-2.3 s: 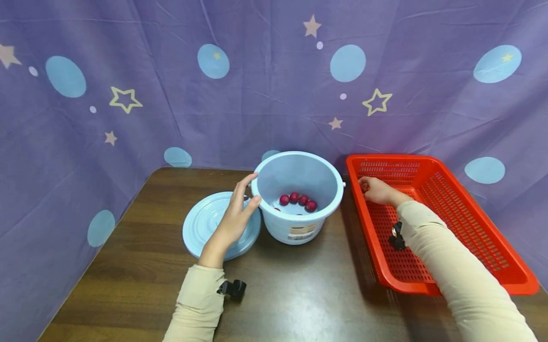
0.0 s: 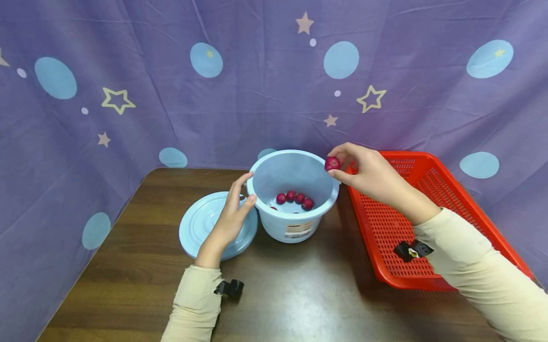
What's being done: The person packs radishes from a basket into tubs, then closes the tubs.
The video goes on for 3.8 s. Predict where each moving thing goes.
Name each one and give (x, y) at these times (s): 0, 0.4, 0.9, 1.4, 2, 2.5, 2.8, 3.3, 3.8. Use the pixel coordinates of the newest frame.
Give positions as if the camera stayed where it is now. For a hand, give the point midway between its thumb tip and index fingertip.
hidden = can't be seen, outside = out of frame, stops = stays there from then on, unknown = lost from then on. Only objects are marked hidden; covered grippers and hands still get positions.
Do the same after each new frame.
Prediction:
red radish: (332, 164) (318, 172) (313, 182) (313, 184) hidden hidden hidden hidden hidden
left hand: (247, 184) (248, 184) (249, 184) (248, 184) (247, 185) (237, 186) (218, 193) (193, 198) (180, 209)
right hand: (323, 167) (309, 174) (304, 184) (305, 186) (305, 188) (300, 186) (280, 205) (237, 230) (230, 232)

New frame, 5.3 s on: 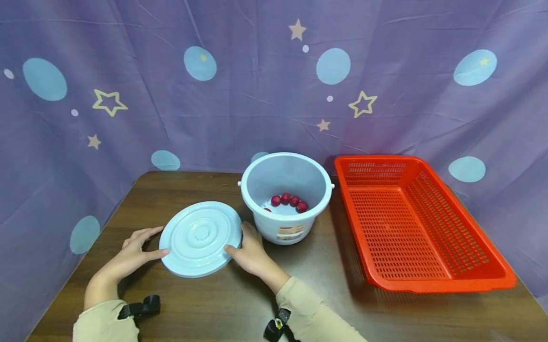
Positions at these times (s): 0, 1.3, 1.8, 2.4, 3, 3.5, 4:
light blue round lid: (200, 237) (195, 226) (185, 219) (201, 200) (245, 188) (276, 181) (286, 180)
left hand: (160, 238) (153, 228) (139, 223) (147, 204) (187, 188) (223, 184) (238, 185)
right hand: (228, 234) (224, 222) (216, 215) (236, 201) (284, 191) (313, 187) (322, 188)

